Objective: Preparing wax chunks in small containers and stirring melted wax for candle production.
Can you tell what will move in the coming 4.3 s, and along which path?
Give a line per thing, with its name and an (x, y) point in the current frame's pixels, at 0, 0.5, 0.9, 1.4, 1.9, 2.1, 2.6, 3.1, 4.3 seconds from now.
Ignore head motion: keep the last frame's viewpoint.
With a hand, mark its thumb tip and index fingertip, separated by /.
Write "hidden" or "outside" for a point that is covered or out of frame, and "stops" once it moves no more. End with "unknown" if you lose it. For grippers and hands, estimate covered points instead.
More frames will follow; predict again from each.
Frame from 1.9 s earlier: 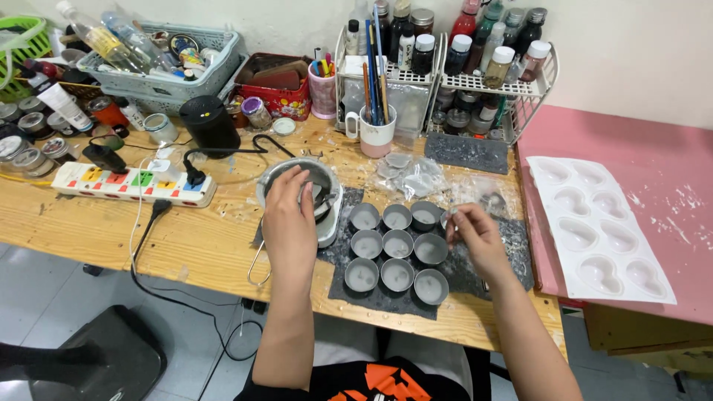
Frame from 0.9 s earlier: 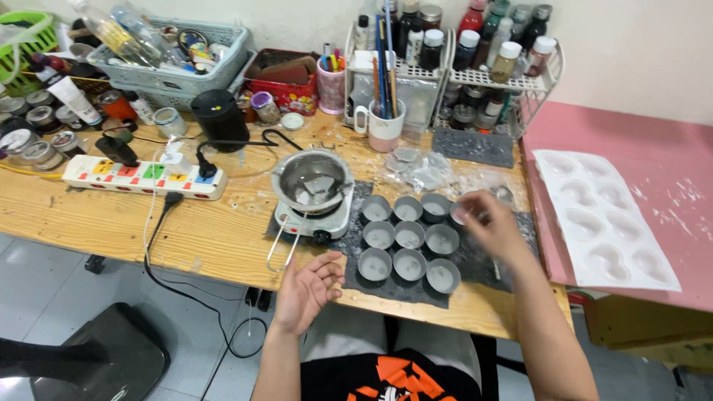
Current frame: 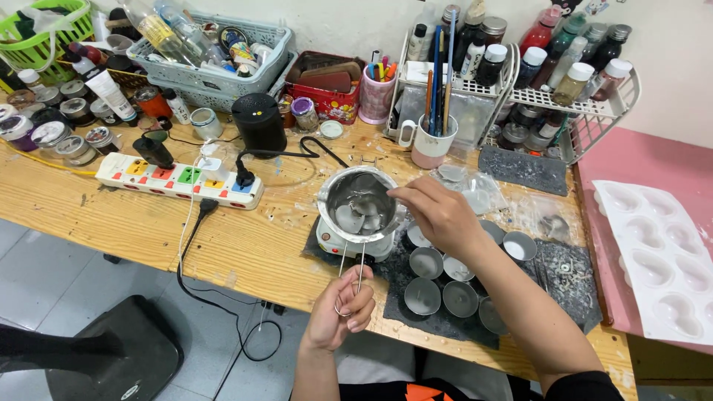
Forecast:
metal spoon: (377, 195) (389, 210) (392, 210) (388, 210) (392, 211) (390, 210) (387, 202) (386, 199) (383, 195)
right hand: (403, 203)/(392, 191) (413, 193)/(409, 196) (425, 180)/(414, 189) (408, 211)/(404, 208) (417, 188)/(410, 193) (423, 182)/(412, 189) (413, 217)/(404, 208) (406, 215)/(395, 204) (399, 203)/(396, 196)

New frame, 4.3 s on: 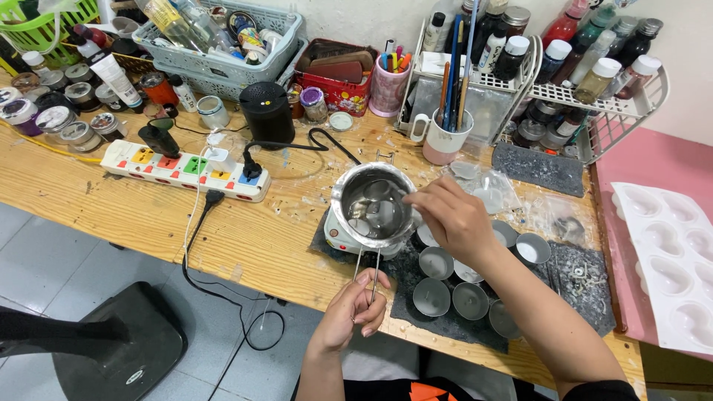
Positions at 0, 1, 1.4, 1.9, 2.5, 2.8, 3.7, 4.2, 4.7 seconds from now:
metal spoon: (397, 196) (392, 203) (407, 187) (395, 206) (390, 212) (390, 219) (386, 221) (394, 211) (392, 196)
right hand: (413, 205)/(410, 198) (428, 174)/(416, 183) (445, 178)/(437, 180) (410, 213)/(409, 207) (410, 228)/(404, 217) (411, 234)/(403, 223) (408, 237)/(398, 225) (432, 195)/(419, 198) (438, 184)/(423, 186)

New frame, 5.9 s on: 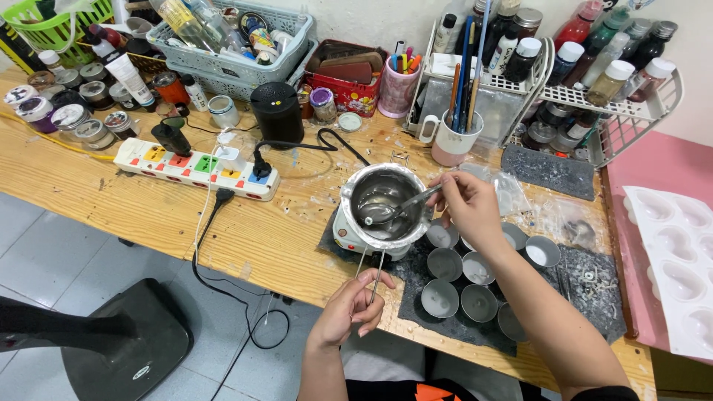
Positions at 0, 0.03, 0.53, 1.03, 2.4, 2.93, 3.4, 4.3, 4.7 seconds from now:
metal spoon: (403, 206) (403, 206) (407, 218) (409, 226) (411, 236) (411, 236) (412, 237) (417, 217) (421, 218)
right hand: (444, 177)/(430, 187) (446, 176)/(432, 186) (446, 212)/(435, 212) (446, 244)/(442, 236) (443, 271)/(437, 258) (442, 271)/(438, 259) (444, 270)/(438, 258) (462, 201)/(449, 206) (471, 200)/(457, 204)

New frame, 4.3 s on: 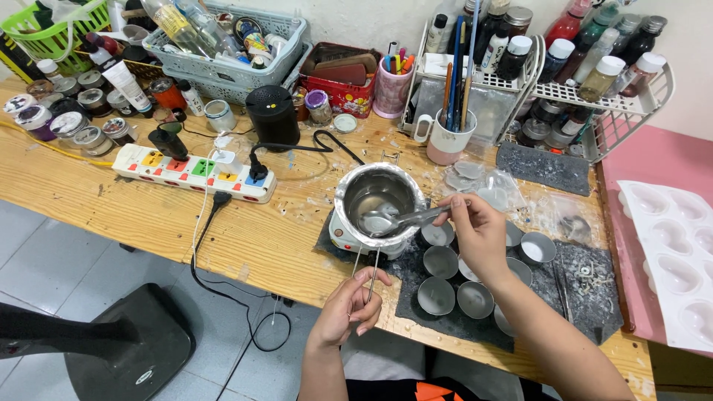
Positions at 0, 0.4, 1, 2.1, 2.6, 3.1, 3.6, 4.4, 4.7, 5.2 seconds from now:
metal spoon: (410, 217) (415, 218) (413, 223) (409, 220) (405, 222) (403, 230) (402, 239) (403, 240) (404, 240) (408, 228)
right hand: (455, 201)/(442, 206) (463, 200)/(450, 204) (438, 229)/(432, 221) (454, 195)/(439, 202) (451, 212)/(439, 214) (434, 243)/(427, 236) (430, 271)/(426, 259) (434, 274)/(428, 262) (433, 278)/(428, 265) (452, 227)/(442, 227)

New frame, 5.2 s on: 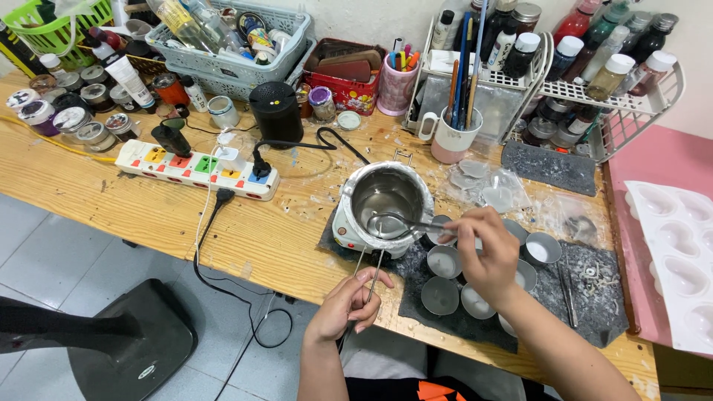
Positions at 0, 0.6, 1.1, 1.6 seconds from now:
metal spoon: (413, 226) (417, 217) (421, 209) (590, 235)
left hand: (363, 270)/(389, 287) (366, 267)/(394, 280) (377, 266)/(403, 271) (381, 272)/(407, 274)
right hand: (459, 226)/(448, 226) (466, 200)/(449, 206) (476, 192)/(458, 198) (670, 254)/(639, 249)

